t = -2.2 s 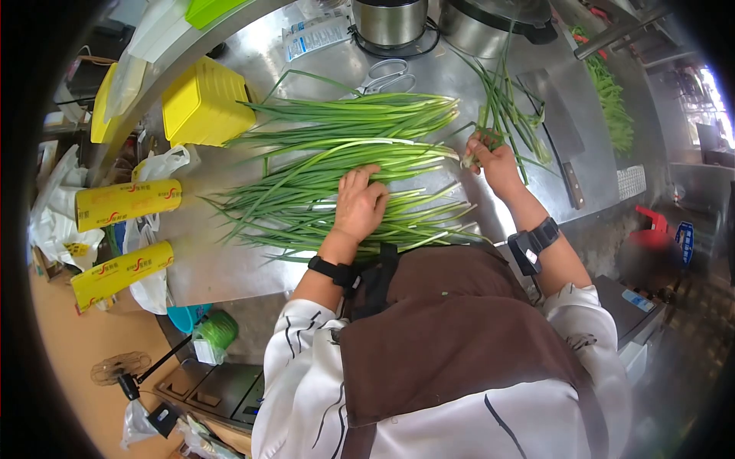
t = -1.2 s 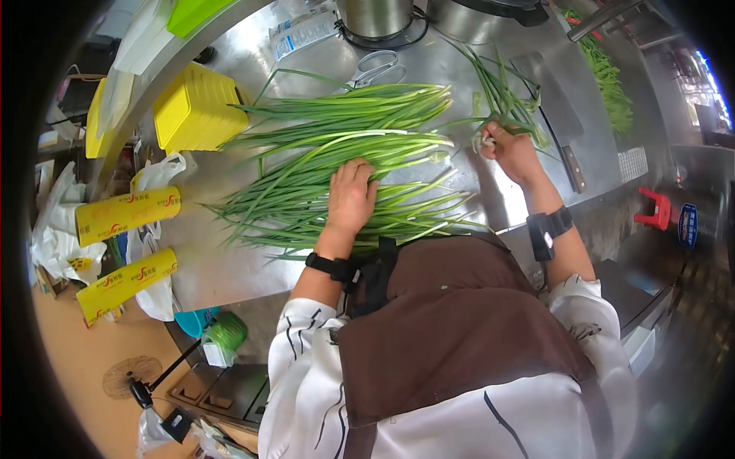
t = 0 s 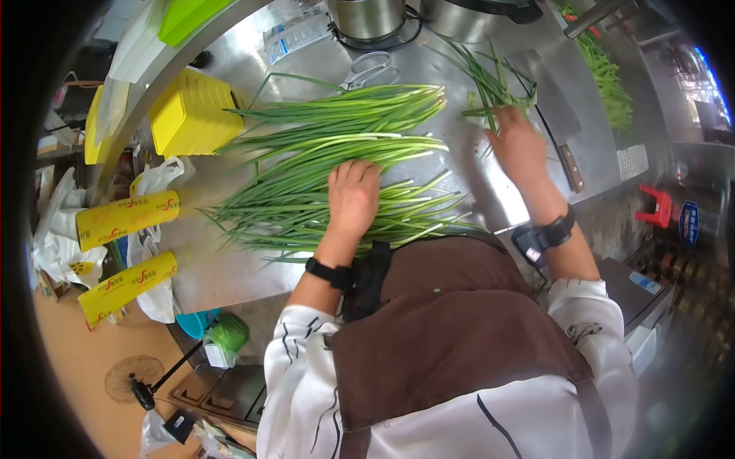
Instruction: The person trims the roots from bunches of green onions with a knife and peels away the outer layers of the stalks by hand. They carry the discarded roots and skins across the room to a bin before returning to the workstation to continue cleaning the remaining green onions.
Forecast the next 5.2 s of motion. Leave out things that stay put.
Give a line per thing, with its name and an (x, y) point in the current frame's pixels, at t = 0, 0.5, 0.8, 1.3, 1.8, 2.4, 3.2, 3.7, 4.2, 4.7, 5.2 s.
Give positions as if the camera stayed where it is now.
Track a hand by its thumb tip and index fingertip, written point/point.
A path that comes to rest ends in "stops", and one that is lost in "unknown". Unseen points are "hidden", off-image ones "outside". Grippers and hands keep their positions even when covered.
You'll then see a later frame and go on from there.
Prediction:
green onion outer leaf: (482, 111) (448, 99) stops
left hand: (375, 180)/(379, 166) (375, 167)/(376, 151) (379, 189)/(379, 178) (382, 204)/(382, 200) (373, 212)/(372, 210) (373, 202)/(370, 197) (373, 192)/(377, 182) (380, 195)/(380, 189) (368, 174)/(366, 163) (367, 184)/(365, 179) (366, 197)/(365, 189)
right hand: (488, 133)/(495, 119) (439, 159)/(439, 153) (440, 186)/(440, 175) (419, 188)/(422, 184) (476, 138)/(472, 143) (448, 204)/(449, 198) (418, 178)/(421, 171) (423, 200)/(426, 198) (398, 153)/(402, 152) (402, 171)/(401, 164) (469, 129)/(472, 124)

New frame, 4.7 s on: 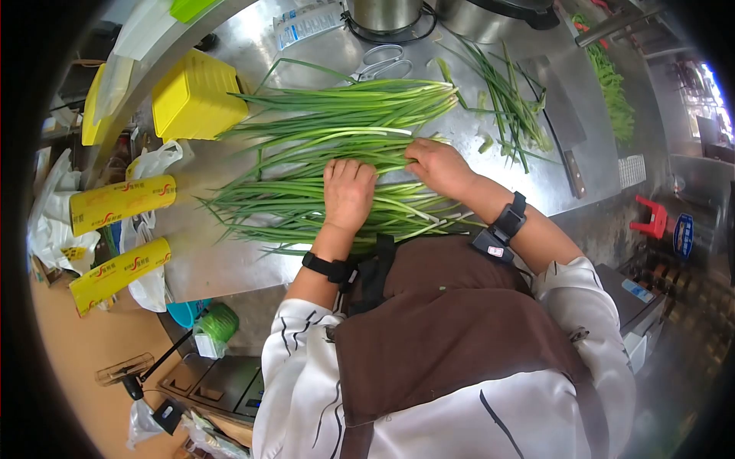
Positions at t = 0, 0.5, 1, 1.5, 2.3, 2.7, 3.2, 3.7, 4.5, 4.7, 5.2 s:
bunch of green onions: (333, 195) (334, 197) (332, 194) (330, 199) (335, 200) (331, 198) (331, 201) (333, 202) (333, 204) (335, 203) (346, 205)
left hand: (374, 177)/(372, 172) (372, 191)/(372, 182) (374, 167)/(375, 157) (367, 189)/(366, 181) (370, 164)/(368, 153) (375, 161)/(377, 148) (375, 171)/(377, 167) (362, 182)/(364, 178) (371, 171)/(373, 164) (372, 174)/(373, 169) (369, 176)/(370, 171)
right hand: (411, 166)/(409, 159) (479, 129)/(483, 124) (413, 156)/(411, 147) (483, 118)/(484, 118) (423, 149)/(431, 149) (411, 155)/(412, 147) (410, 166)/(418, 159) (469, 142)/(478, 136) (396, 167)/(402, 162) (400, 164)/(402, 158) (488, 132)/(489, 123)

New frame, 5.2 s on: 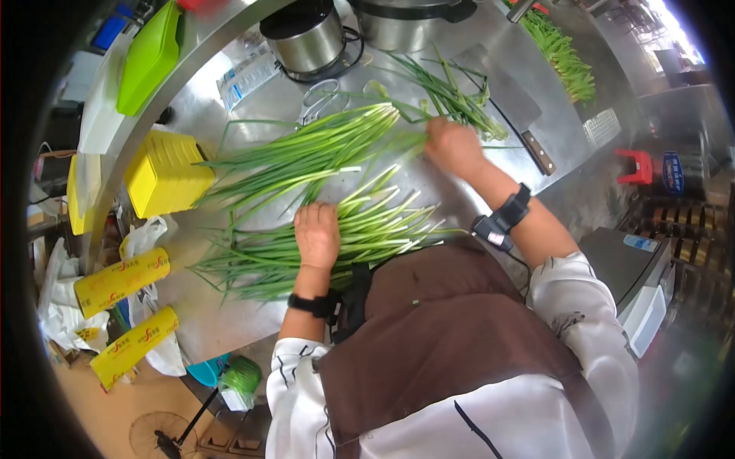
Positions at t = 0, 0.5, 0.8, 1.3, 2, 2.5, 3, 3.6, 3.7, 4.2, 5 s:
bunch of green onions: (322, 243) (315, 257) (307, 259) (309, 258) (310, 243) stops
left hand: (333, 212)/(332, 208) (344, 246)/(342, 238) (346, 221)/(340, 210) (354, 221)/(352, 215) (339, 189)/(344, 176) (357, 188)/(355, 186) (350, 171)/(347, 159) (355, 198)/(352, 191) (355, 193)/(352, 187) (357, 188)/(358, 184) (351, 187)/(352, 181)
right hand: (435, 139)/(433, 130) (409, 172)/(399, 164) (386, 190)/(383, 189) (386, 198)/(387, 196) (386, 160)/(379, 153) (413, 153)/(411, 150) (380, 143)/(375, 140) (395, 158)/(395, 155) (391, 176)/(390, 171) (390, 187)/(384, 184) (456, 135)/(456, 123)

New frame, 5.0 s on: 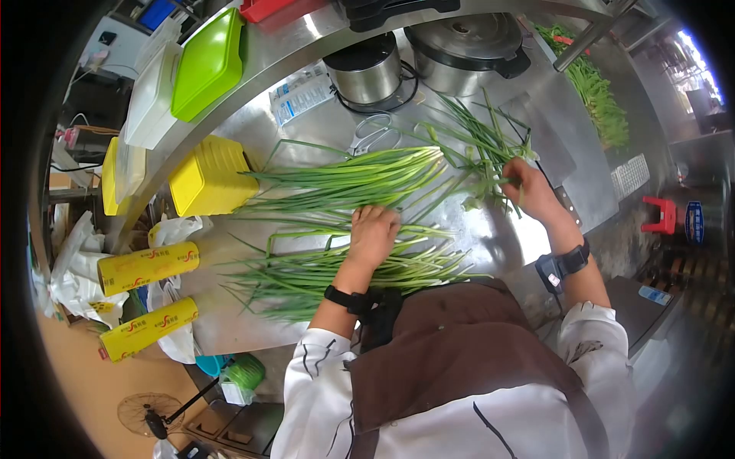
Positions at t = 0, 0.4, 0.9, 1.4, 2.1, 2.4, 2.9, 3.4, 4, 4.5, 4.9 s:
green onion stalk: hidden hidden (371, 211) (372, 208) (379, 213) (384, 204) (364, 219) (375, 214) (369, 217) (397, 208) (377, 226)
green onion outer leaf: hidden hidden hidden hidden hidden (441, 138) (506, 140) hidden hidden hidden hidden
green onion outer leaf: hidden hidden hidden hidden hidden hidden hidden hidden hidden (434, 158) (510, 125)
left hand: (394, 224)/(395, 218) (394, 200)/(394, 193) (385, 212)/(387, 210) (394, 211)/(394, 199) (382, 213)/(380, 207) (389, 204)/(386, 199) (368, 220)/(365, 217) (377, 216)/(373, 211) (370, 219)/(366, 216) (397, 213)/(393, 208) (377, 228)/(379, 216)
right hand: (497, 190)/(499, 178) (425, 192)/(421, 185) (465, 167)/(468, 160) (433, 182)/(427, 175) (474, 155)/(470, 150) (410, 187)/(407, 177) (475, 146)/(473, 150) (429, 170)/(427, 170) (474, 153)/(469, 152) (433, 195)/(429, 189) (496, 162)/(499, 158)

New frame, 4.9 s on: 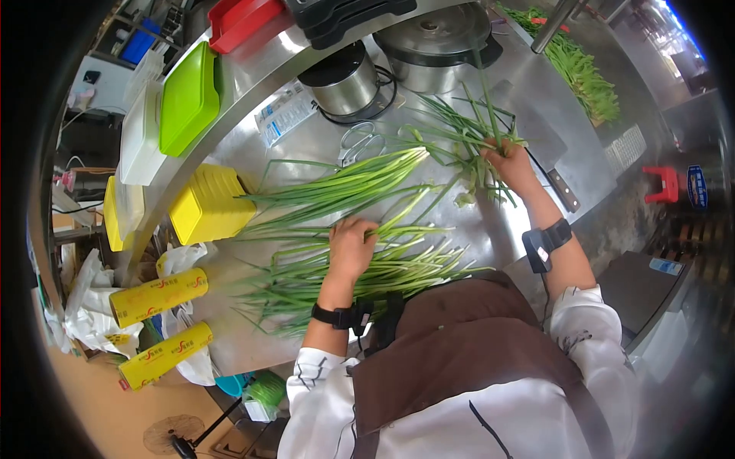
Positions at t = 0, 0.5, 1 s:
green onion stalk: (372, 233) (368, 200) (379, 199)
left hand: (372, 235)/(372, 223) (374, 194)/(372, 184) (381, 203)/(381, 192)
right hand: (482, 155)/(485, 150) (396, 182)/(404, 188) (395, 189)/(399, 199)

